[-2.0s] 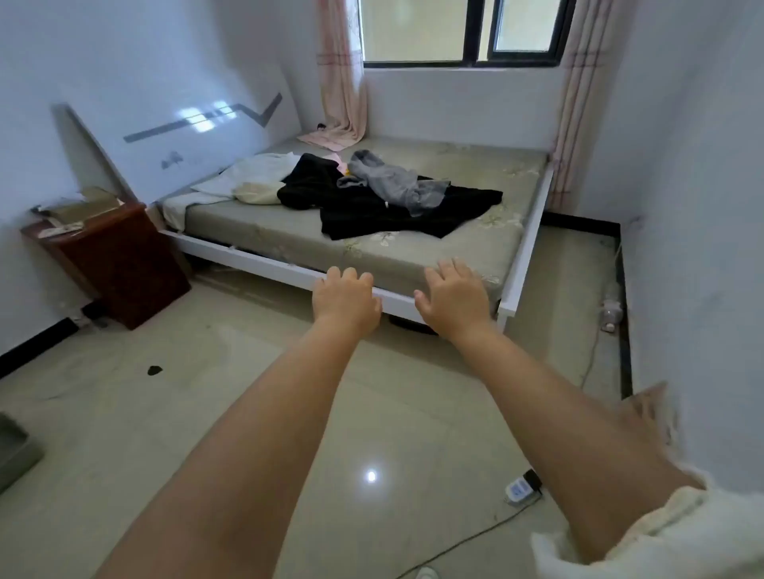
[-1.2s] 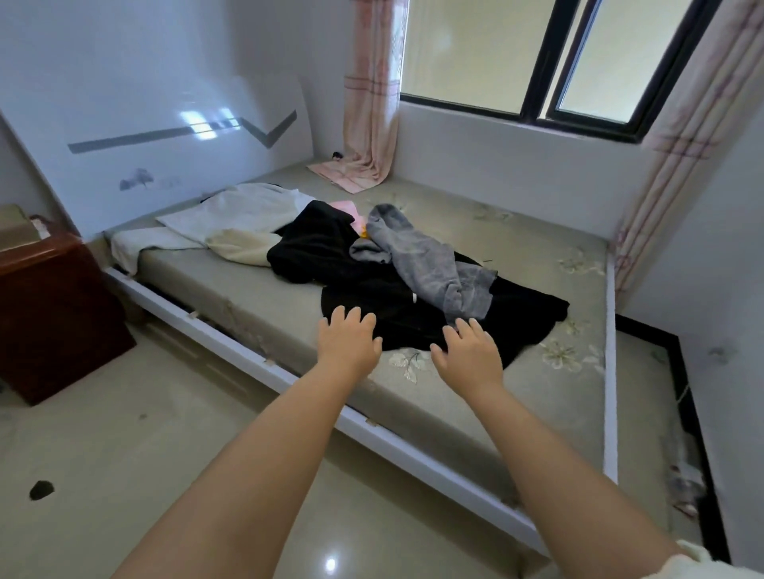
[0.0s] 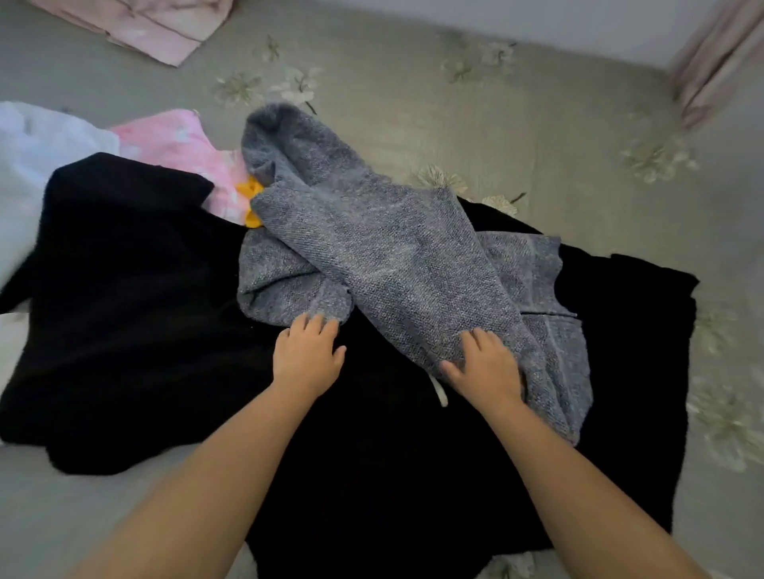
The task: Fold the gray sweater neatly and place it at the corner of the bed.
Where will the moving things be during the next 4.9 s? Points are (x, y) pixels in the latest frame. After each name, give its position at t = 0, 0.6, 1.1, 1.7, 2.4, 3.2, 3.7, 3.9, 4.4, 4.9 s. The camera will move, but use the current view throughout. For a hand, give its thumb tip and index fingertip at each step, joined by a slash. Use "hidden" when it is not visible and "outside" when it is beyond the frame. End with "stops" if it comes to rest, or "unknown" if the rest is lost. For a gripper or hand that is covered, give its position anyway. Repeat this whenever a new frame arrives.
gray hooded zip sweater: (406, 257) (403, 270) (405, 318) (408, 332) (377, 412) (361, 465) (359, 448) (340, 436) (315, 444) (323, 447)
left hand: (345, 341)/(334, 310) (310, 337)/(308, 335) (342, 409)/(338, 387) (321, 376)/(308, 354) outside outside (184, 544)/(175, 541) (192, 504)/(180, 501) (186, 530)/(184, 531) (112, 528)/(126, 532)
right hand: (442, 357)/(461, 328) (424, 374)/(411, 366) (446, 426)/(438, 416) (422, 401)/(395, 385) (350, 457)/(354, 404) outside (274, 408)/(285, 394) (223, 344)/(248, 309) (195, 342)/(172, 327) (227, 340)/(212, 330)

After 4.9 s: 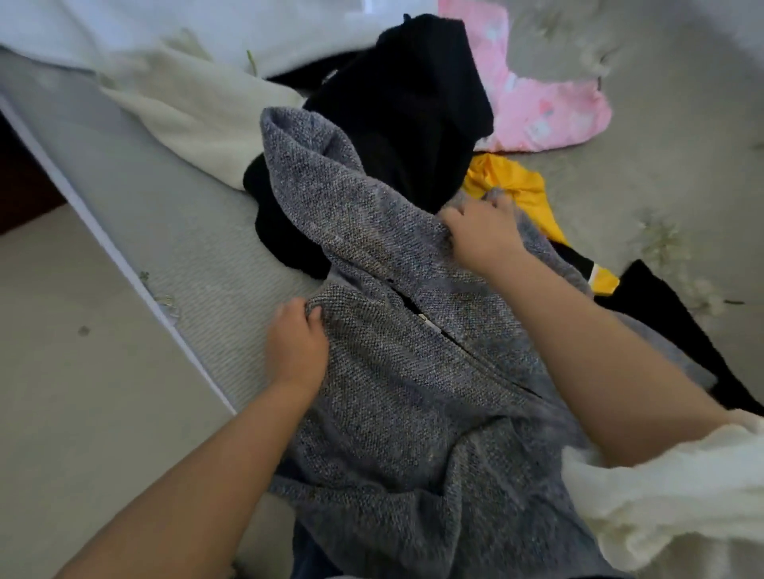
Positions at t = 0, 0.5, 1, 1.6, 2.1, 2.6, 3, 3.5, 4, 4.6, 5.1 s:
gray hooded zip sweater: (448, 370) outside hidden hidden (553, 359) (438, 359) (493, 319) (527, 286) (492, 311) (470, 334) (457, 338)

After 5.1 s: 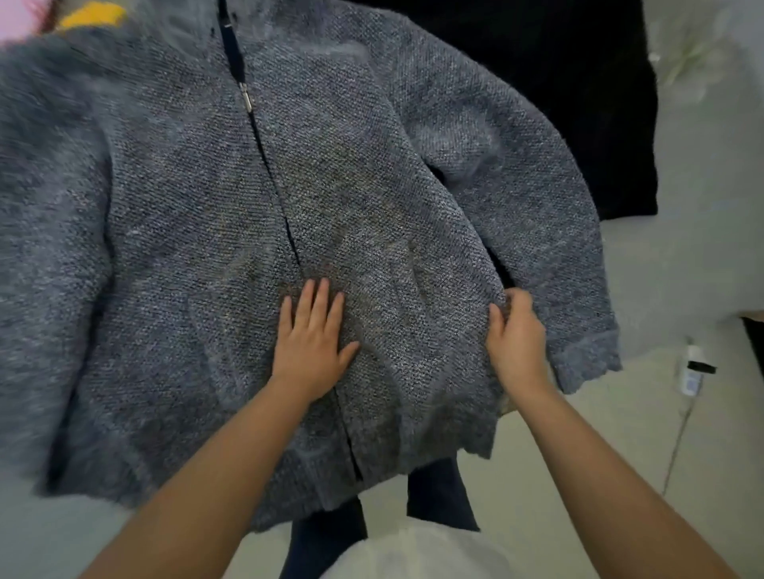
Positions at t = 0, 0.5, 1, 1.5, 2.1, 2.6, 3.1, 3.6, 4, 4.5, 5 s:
gray hooded zip sweater: (298, 239) (301, 246) (378, 220) (427, 176) (275, 293) (272, 253) (247, 262) (274, 210) (304, 196) (295, 186) (290, 226)
left hand: (359, 331)/(336, 279) (452, 296)/(420, 247) (540, 213)/(518, 154) (539, 180)/(533, 136) (85, 302)/(56, 258) (222, 219)/(209, 187) (67, 220)/(75, 220) (208, 141)/(162, 87) (249, 88)/(238, 101) (251, 103)/(210, 92) (237, 166)/(202, 133)
right hand: (492, 304)/(502, 298) (523, 326)/(557, 290) outside/(758, 197) outside (239, 222)/(155, 186) (324, 219)/(309, 165) (304, 224)/(297, 176) (398, 48)/(406, 7) (446, 30)/(449, 32) (385, 66)/(386, 42) (336, 146)/(343, 112)

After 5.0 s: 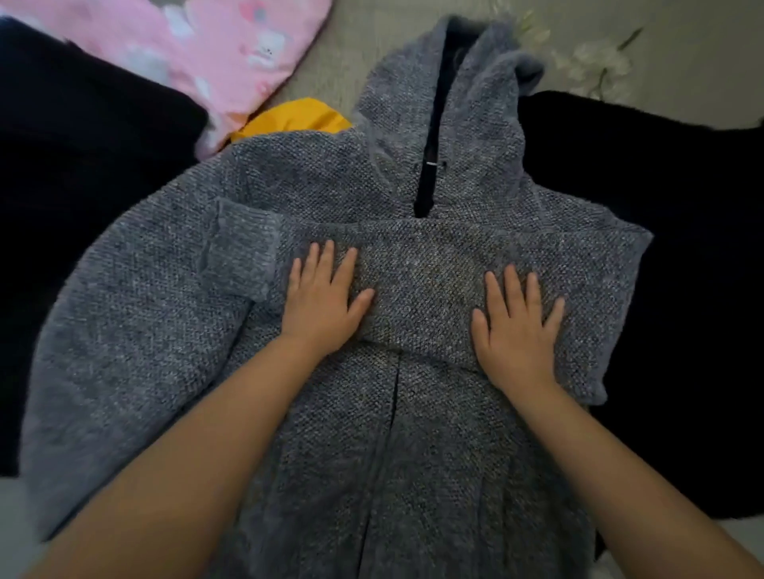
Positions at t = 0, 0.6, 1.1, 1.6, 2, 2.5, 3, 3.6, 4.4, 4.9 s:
gray hooded zip sweater: (388, 358) (321, 397) outside (286, 423) (257, 432) outside (407, 378) (391, 359) (384, 320) (383, 320)
left hand: (366, 284)/(348, 239) (50, 478)/(25, 444) outside outside outside (275, 132)/(267, 64) (342, 348)/(333, 298) (166, 252)/(148, 273) (209, 158)/(231, 152) (276, 232)/(276, 193)
right hand: (471, 303)/(490, 268) (193, 432)/(217, 365) (194, 445)/(199, 377) (183, 437)/(195, 373) (193, 425)/(204, 364) (501, 411)/(536, 346) (575, 380)/(578, 365) (545, 264)/(549, 264) (514, 261)/(523, 265) (511, 251)/(520, 243)

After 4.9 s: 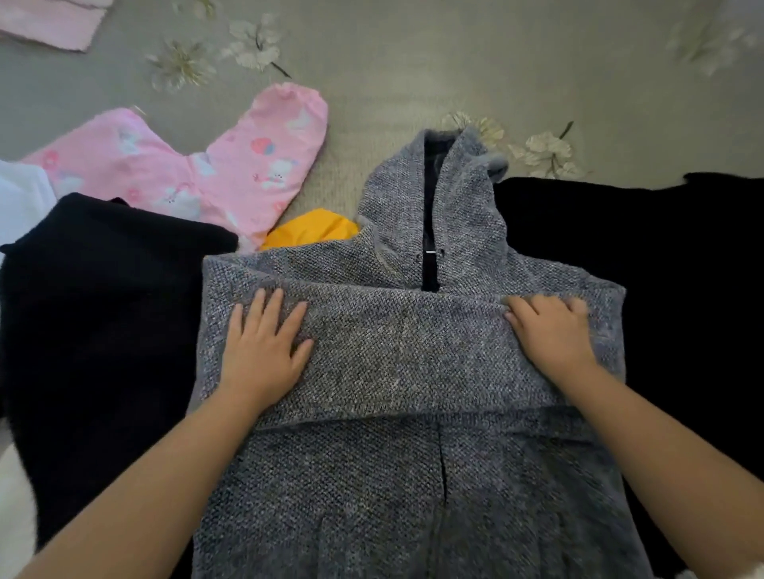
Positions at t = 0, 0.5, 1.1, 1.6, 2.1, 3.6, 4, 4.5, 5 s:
gray hooded zip sweater: (418, 400) (422, 388) (412, 338) (428, 337) (430, 465) (427, 555) outside outside (427, 571)
left hand: (315, 336)/(303, 297) (356, 290)/(334, 260) (377, 270)/(340, 251) (336, 254)/(330, 245) (374, 395)/(335, 389) outside outside outside outside
right hand: (514, 317)/(520, 309) (514, 284)/(522, 274) (471, 165)/(480, 179) (483, 266)/(479, 276) (504, 488)/(485, 423) outside outside outside outside

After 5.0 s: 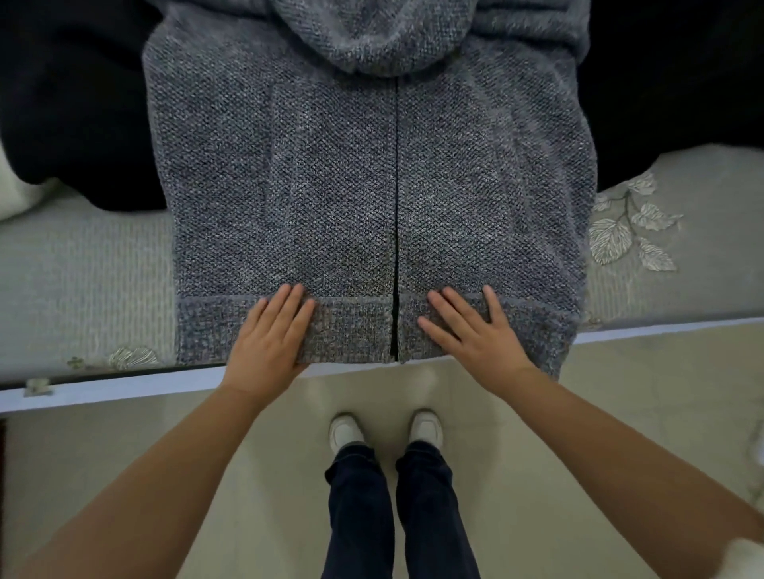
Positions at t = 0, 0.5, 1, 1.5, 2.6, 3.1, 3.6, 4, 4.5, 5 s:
gray hooded zip sweater: (382, 167) (381, 149) (371, 55) outside outside outside outside (392, 10) (420, 201) (414, 189)
left hand: (295, 385)/(296, 313) (238, 349)/(261, 285) (131, 291)/(150, 184) outside outside (292, 96)/(281, 20) (146, 19)/outside (218, 156)/(244, 66) (305, 394)/(321, 337) (142, 292)/(166, 254)
right hand: (470, 354)/(409, 314) (524, 333)/(490, 284) (632, 235)/(610, 143) outside outside (371, 68)/(384, 20) (440, 61)/(412, 4) (550, 88)/(488, 39) (558, 320)/(514, 277) (276, 276)/(298, 226)

